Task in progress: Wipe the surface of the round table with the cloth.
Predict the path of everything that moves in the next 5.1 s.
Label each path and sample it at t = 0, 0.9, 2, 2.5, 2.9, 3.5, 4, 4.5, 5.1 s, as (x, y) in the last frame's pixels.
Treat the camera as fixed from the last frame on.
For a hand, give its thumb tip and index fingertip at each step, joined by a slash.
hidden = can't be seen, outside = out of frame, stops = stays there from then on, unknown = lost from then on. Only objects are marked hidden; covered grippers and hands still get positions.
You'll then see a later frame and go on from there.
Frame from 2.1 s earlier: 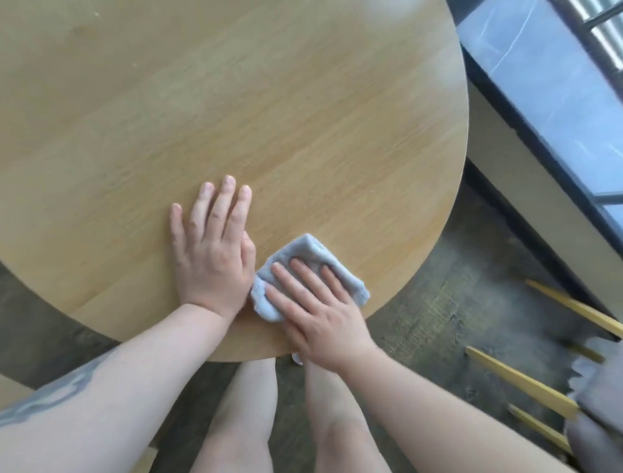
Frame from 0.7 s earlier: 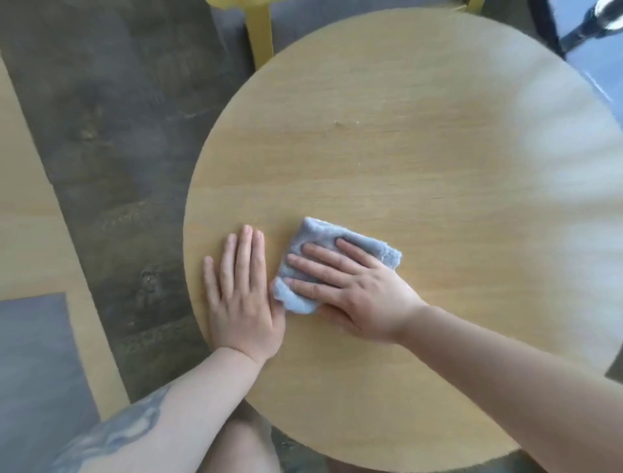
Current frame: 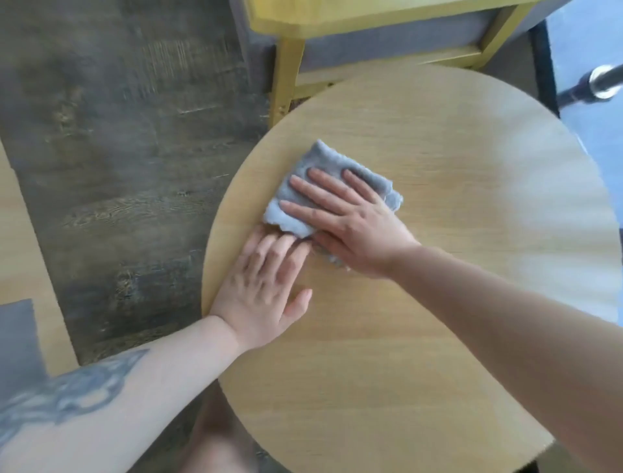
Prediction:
light blue cloth: (331, 198) (447, 167) (442, 222) (489, 147) (466, 126) (416, 142) (558, 124) outside outside
left hand: (307, 283)/(300, 237) (297, 260)/(288, 208) (355, 207)/(350, 163) (404, 177)/(408, 137) (401, 179)/(402, 144) (400, 179)/(400, 147) (402, 177)/(406, 141) (405, 177)/(409, 137) (439, 257)/(462, 210)
right hand: (310, 233)/(286, 201) (413, 156)/(442, 121) (405, 233)/(420, 193) (454, 165)/(456, 126) (430, 147)/(429, 103) (418, 173)/(441, 129) (537, 145)/(547, 98) outside (620, 282)/outside

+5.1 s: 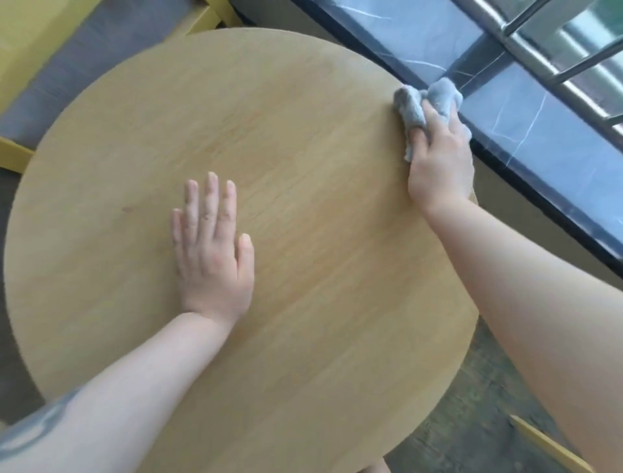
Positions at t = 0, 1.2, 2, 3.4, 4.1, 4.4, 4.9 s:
light blue cloth: (431, 119) (410, 139) (455, 285) (324, 360) (393, 395) (288, 411) (363, 339)
left hand: (239, 232)/(220, 179) (275, 231)/(256, 184) (274, 230)/(257, 183) (277, 340)/(279, 290) (246, 399)/(227, 357) (246, 396)/(226, 354) (241, 396)/(230, 350)
right hand: (418, 121)/(426, 91) (407, 177)/(404, 138) (438, 299)/(436, 268) (321, 378)/(310, 353) (383, 413)/(374, 391) (295, 430)/(277, 413) (346, 362)/(337, 332)

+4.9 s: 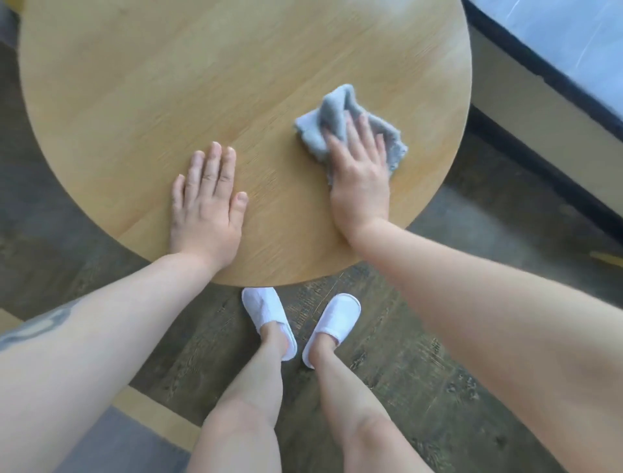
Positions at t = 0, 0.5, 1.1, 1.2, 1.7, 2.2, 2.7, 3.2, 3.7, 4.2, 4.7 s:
light blue cloth: (350, 135) (322, 163) (218, 220) (159, 253) (133, 243) (226, 146) (196, 139) (265, 105) (269, 103) (235, 66) (209, 54)
left hand: (237, 190)/(225, 148) (162, 162)/(158, 118) (165, 157)/(168, 110) (165, 156)/(169, 108) (168, 155)/(167, 101) (139, 107)/(144, 61) (142, 98)/(149, 54) (112, 108)/(111, 65) (98, 97)/(104, 55) (55, 84)/(83, 48) (42, 48)/(68, 18)
right hand: (335, 164)/(325, 132) (306, 189)/(304, 157) (210, 236)/(203, 214) (155, 261)/(145, 253) (131, 240)/(125, 239) (195, 169)/(199, 152) (177, 170)/(158, 135) (246, 136)/(233, 101) (258, 131)/(251, 101) (218, 95)/(215, 67) (196, 88)/(194, 60)

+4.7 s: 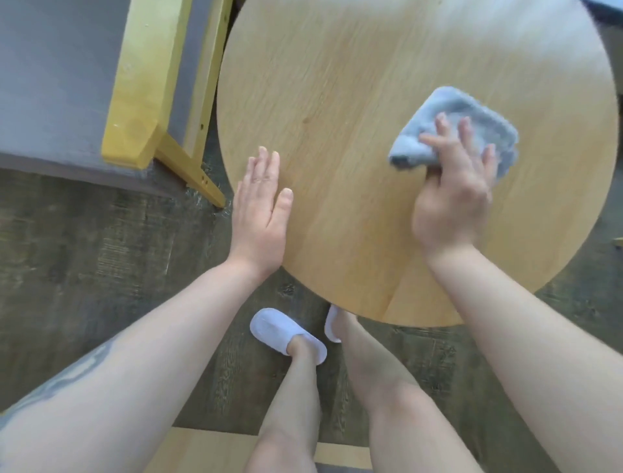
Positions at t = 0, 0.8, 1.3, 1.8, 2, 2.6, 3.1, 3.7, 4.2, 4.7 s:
light blue cloth: (454, 134) (267, 167) (252, 128) (306, 54) (287, 40) outside outside outside outside outside
left hand: (283, 188)/(273, 150) (252, 157)/(219, 132) (240, 149)/(202, 143) (299, 175)/(266, 141) (308, 197)/(293, 152) (307, 196)/(311, 141) (309, 157)/(340, 114) (309, 75)/(299, 16) (342, 80)/(341, 48) (341, 68)/(342, 41)
right hand: (442, 167)/(425, 143) (253, 207)/(242, 180) (244, 166)/(232, 152) (292, 98)/(269, 65) (306, 71)/(266, 55) outside (340, 24)/outside outside outside outside

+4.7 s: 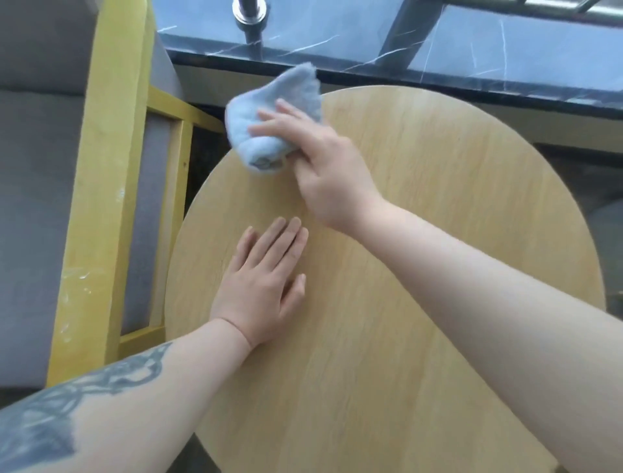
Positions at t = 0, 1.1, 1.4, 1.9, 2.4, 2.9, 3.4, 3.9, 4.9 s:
light blue cloth: (274, 117) (235, 220) (236, 272) (361, 340) (358, 397) (373, 360) (399, 319) (373, 303) (454, 374)
left hand: (298, 271)/(297, 233) (301, 392)/(315, 361) (308, 452)/(322, 429) (266, 369)/(262, 328) (288, 358)/(273, 299) (278, 354)/(274, 299) (274, 356)/(272, 301) (228, 328)/(235, 279) (285, 324)/(279, 275)
right hand: (297, 155)/(256, 131) (269, 263)/(225, 237) (231, 316)/(204, 289) (347, 379)/(321, 346) (342, 442)/(322, 403) (339, 398)/(326, 358) (367, 346)/(365, 301) (331, 324)/(327, 289) (404, 386)/(417, 334)

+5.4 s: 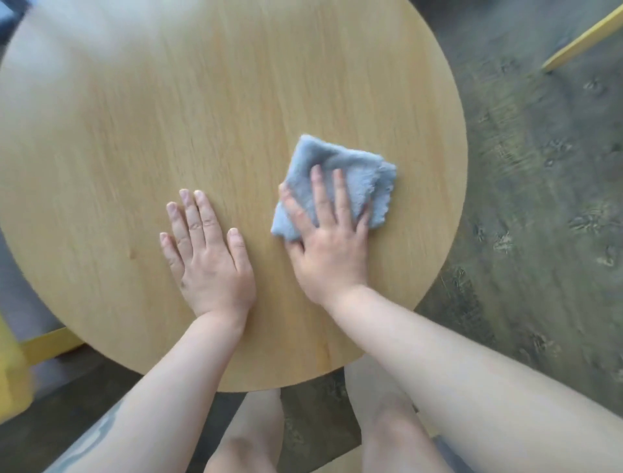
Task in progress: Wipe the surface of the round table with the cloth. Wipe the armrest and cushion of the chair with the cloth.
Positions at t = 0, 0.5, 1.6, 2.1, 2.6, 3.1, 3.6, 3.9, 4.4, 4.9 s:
light blue cloth: (334, 188) (300, 237) (124, 98) (249, 175) (361, 289) (322, 305) (220, 337) outside outside outside
left hand: (227, 231)/(189, 194) (228, 230)/(193, 194) (199, 333)/(171, 293) (201, 342)/(187, 296) (140, 308)/(130, 259) (159, 302)/(135, 259) (36, 386)/(63, 333) (29, 417)/(52, 406) (28, 432)/(65, 385) outside
right hand: (288, 234)/(288, 186) (305, 284)/(272, 250) (145, 144)/(96, 113) (253, 219)/(225, 178) (332, 315)/(336, 266) (290, 328)/(290, 286) (206, 359)/(211, 316) outside outside outside

